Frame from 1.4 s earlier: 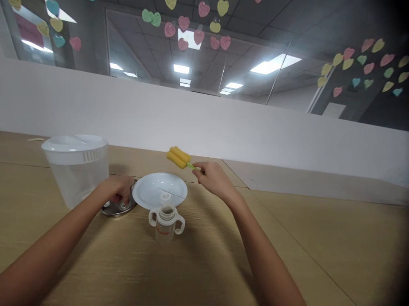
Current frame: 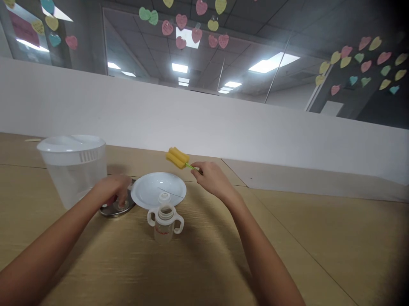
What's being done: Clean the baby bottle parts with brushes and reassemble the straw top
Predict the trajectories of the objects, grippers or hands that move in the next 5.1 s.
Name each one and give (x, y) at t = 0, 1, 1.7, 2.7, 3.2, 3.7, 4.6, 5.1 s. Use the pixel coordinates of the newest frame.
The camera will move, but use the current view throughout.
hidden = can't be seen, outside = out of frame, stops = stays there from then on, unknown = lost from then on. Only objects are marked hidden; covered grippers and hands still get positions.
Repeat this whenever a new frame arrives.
white bottle screw ring: (164, 196) hidden (157, 163) (157, 164) (127, 184) (119, 194) (123, 202) (123, 203)

